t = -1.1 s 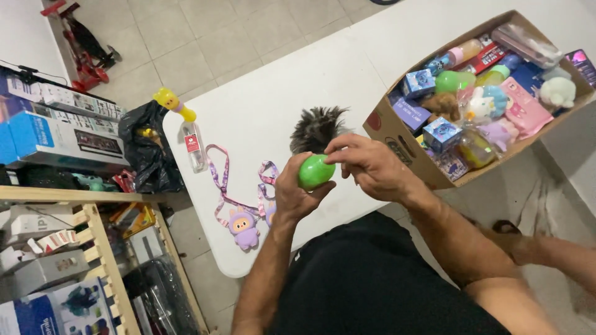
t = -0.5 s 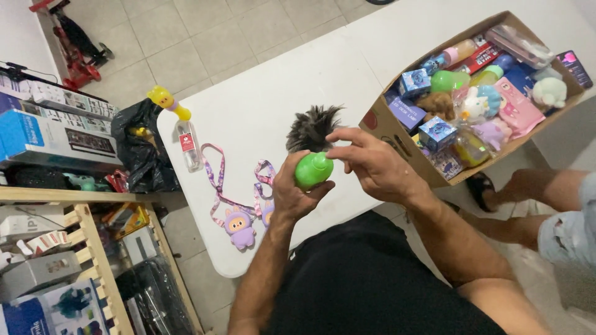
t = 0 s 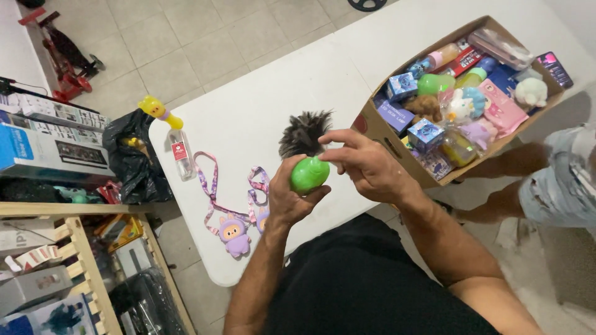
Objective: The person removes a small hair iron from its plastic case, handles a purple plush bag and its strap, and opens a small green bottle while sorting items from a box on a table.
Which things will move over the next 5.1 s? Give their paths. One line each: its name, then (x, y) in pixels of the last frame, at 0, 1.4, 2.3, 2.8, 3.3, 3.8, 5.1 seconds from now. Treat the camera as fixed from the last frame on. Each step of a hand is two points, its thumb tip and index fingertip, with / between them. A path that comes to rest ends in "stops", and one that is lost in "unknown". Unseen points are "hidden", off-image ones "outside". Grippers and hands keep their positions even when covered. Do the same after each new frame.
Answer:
small green egg-shaped bottle: (309, 175) (317, 174) (323, 180) (319, 167) (316, 166) (315, 156) (307, 177)
left hand: (330, 189)/(302, 156) (337, 190)/(313, 156) (346, 199)/(322, 159) (339, 181)/(312, 148) (340, 175)/(310, 145) (336, 172)/(307, 147) (326, 198)/(304, 159)
right hand: (342, 155)/(316, 163) (335, 165)/(327, 163) (346, 147)/(345, 131) (333, 153)/(330, 172) (338, 145)/(335, 168) (329, 145)/(323, 163) (321, 164)/(312, 147)

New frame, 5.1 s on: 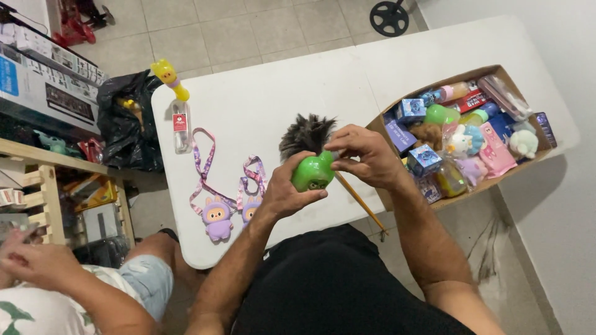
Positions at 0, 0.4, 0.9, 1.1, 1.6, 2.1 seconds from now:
small green egg-shaped bottle: (313, 173) (315, 180) (315, 183) (310, 184) (288, 203) (288, 203)
left hand: (326, 197)/(312, 155) (325, 202)/(320, 159) (324, 205)/(322, 163) (317, 207)/(314, 168) (294, 220)/(293, 186) (294, 218)/(291, 185)
right hand: (330, 163)/(325, 145) (330, 174)/(334, 162) (327, 171)/(330, 161) (324, 173)/(326, 167) (298, 190)/(311, 185) (293, 186)/(312, 192)

